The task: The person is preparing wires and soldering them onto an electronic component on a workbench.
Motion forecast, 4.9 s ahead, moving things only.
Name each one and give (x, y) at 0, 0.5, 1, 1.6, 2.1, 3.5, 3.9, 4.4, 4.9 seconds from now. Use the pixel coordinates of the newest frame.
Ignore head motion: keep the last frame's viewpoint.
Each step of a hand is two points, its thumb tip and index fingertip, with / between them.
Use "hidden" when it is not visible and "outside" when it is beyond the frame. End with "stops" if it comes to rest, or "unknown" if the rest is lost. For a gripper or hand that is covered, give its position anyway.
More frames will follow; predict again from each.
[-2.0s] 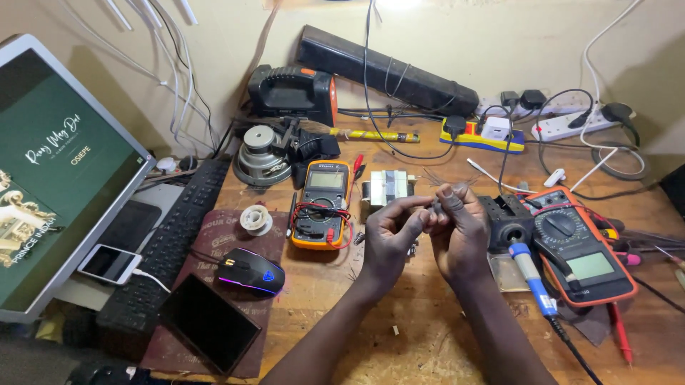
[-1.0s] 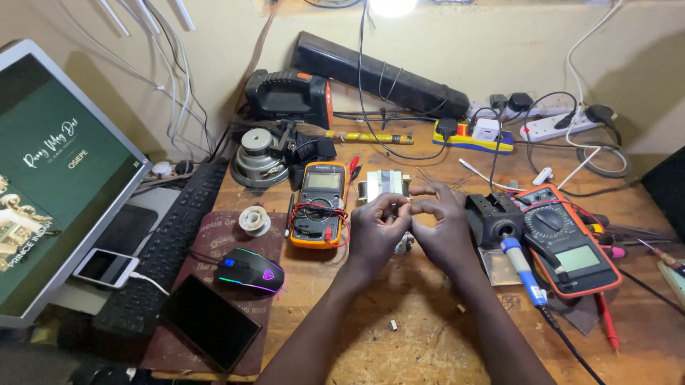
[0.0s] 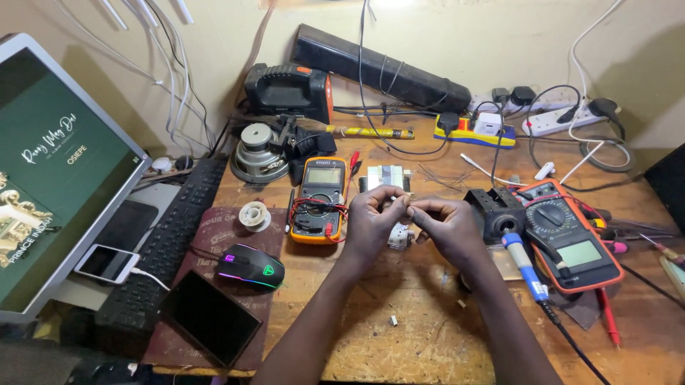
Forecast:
short thin wire: (410, 200) (411, 214) (414, 214) (411, 217) (412, 214) (417, 215) (413, 211) (411, 215) (408, 210)
right hand: (409, 211)/(403, 206) (412, 221)/(413, 220) (411, 220)/(405, 215) (410, 221)/(411, 217) (410, 220)/(412, 217) (423, 210)/(419, 215) (418, 215)/(408, 216) (411, 223)/(410, 222) (409, 222)/(404, 206)

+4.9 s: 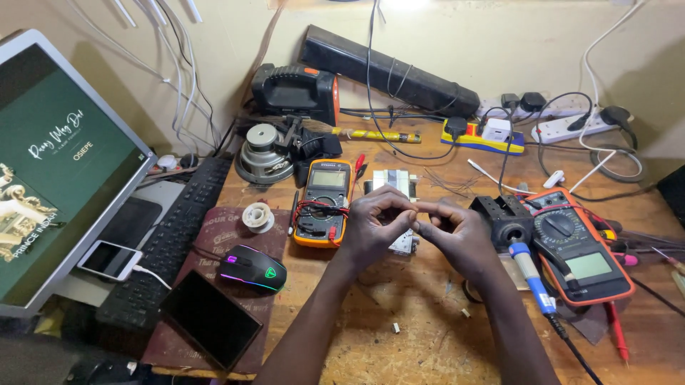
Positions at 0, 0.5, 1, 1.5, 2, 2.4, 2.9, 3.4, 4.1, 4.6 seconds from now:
short thin wire: (414, 216) (416, 222) (418, 223) (416, 224) (416, 225) (415, 224) (419, 226) (431, 219) (438, 212) (423, 276)
left hand: (415, 211)/(415, 212) (417, 215)/(417, 217) (415, 215)/(417, 215) (415, 214)/(417, 216) (415, 213)/(417, 217) (413, 214)/(414, 217) (414, 216)/(415, 221) (414, 230)/(409, 232) (404, 252)/(400, 250) (360, 249)/(365, 243)
right hand: (415, 228)/(410, 211) (413, 230)/(418, 225) (415, 227)/(414, 220) (417, 232)/(412, 218) (414, 229)/(422, 224) (409, 229)/(415, 220) (417, 226)/(419, 221) (431, 212)/(447, 213) (451, 199)/(449, 203) (433, 275)/(437, 271)

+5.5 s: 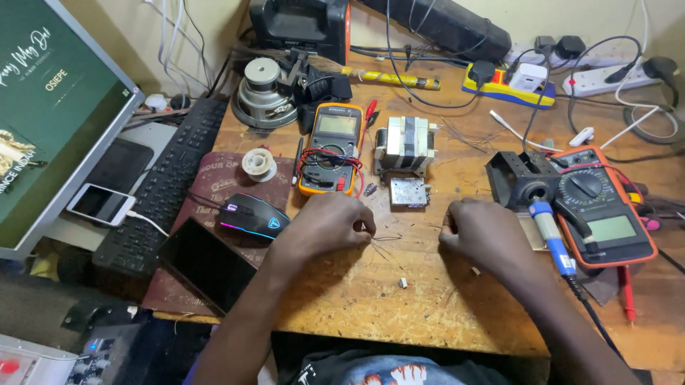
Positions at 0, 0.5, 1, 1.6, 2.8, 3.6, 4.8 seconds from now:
short thin wire: (436, 227) (435, 214) (434, 198) (429, 179) (427, 220) (445, 175) hidden
thin bent wire strand: (383, 240) (387, 228) (392, 208) (413, 179) (403, 180) (422, 183) (438, 164)
left hand: (365, 237)/(369, 234) (370, 243)/(368, 239) (392, 225)/(382, 221) (415, 189)/(416, 192) (406, 179)/(407, 181) (422, 190)/(417, 180) (419, 161)/(440, 136)
right hand: (447, 230)/(457, 233) (448, 220)/(456, 228) (438, 203)/(423, 176) (423, 178)/(412, 170) (435, 217)/(424, 213) (434, 184)/(430, 175) (453, 201)/(474, 168)

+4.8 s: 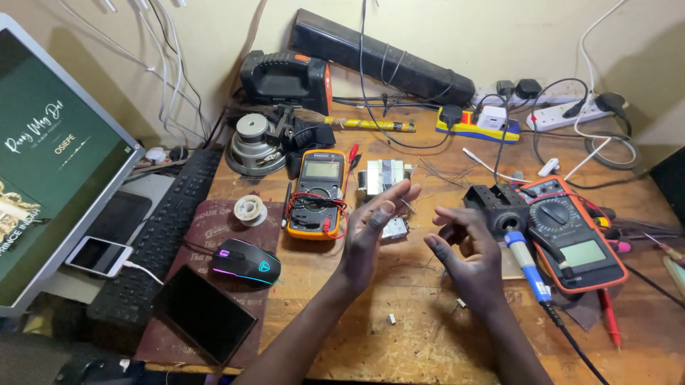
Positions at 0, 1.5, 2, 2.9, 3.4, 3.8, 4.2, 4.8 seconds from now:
small black capacitor: hidden hidden hidden (355, 228) (389, 204) (387, 175) (384, 201) hidden
short thin wire: hidden (425, 233) (437, 253) stops
thin bent wire strand: (406, 205) (405, 219) (391, 211) (327, 192) (354, 192) hidden hidden hidden
left hand: (390, 203)/(408, 179) (397, 218)/(406, 192) (379, 212)/(382, 183) (315, 179)/(310, 158) (340, 191)/(347, 172) (393, 215)/(396, 207) (359, 188)/(364, 188) (375, 198)/(391, 202)
right hand: (427, 236)/(443, 205) (430, 227)/(428, 223) (432, 233)/(428, 222) (356, 232)/(357, 223) (414, 180)/(403, 179) (396, 166)/(384, 174) (392, 212)/(383, 189) (376, 195)/(370, 189)

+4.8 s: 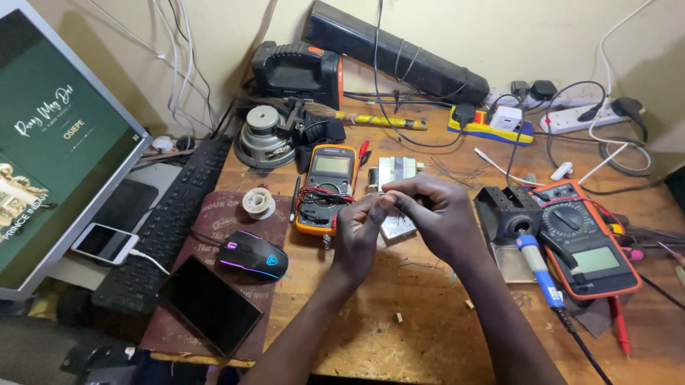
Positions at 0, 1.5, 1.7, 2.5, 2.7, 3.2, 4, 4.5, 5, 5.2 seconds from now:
blue and grey soldering iron: (538, 265) (544, 262) (556, 259) (629, 269) (605, 231) (514, 198) stops
thin bent wire strand: hidden (392, 183) (394, 178) (402, 184) (403, 185) (408, 188) stops
left hand: (387, 197)/(403, 202) (373, 176)/(396, 164) (374, 171)/(396, 159) (387, 170)/(398, 155) (389, 167)/(401, 155) (392, 169)/(405, 158) (393, 171)/(408, 160) stops
right hand: (389, 194)/(383, 187) (503, 271)/(485, 257) (522, 263)/(525, 254) (667, 275)/(630, 265) (643, 231)/(605, 227) (538, 189)/(510, 192) stops

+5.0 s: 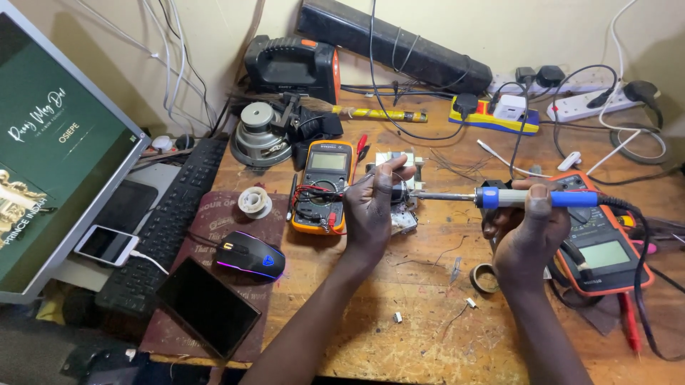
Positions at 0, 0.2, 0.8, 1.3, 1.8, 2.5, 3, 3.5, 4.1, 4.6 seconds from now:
blue and grey soldering iron: (514, 198) (514, 198) (516, 199) (518, 199) (529, 200) (519, 202) stops
left hand: (387, 170)/(407, 160) (386, 171)/(406, 160) (389, 168)/(407, 161) (393, 170)/(412, 161) (390, 171)/(410, 161) (397, 174)/(415, 162) (399, 173)/(421, 177) (401, 176)/(416, 168) (396, 177)/(413, 165) (394, 178)/(418, 165)
right hand: (538, 188)/(513, 191) (541, 186)/(511, 192) (542, 189)/(512, 193) (545, 189)/(516, 192) (556, 192)/(528, 194) (546, 190)/(518, 195) stops

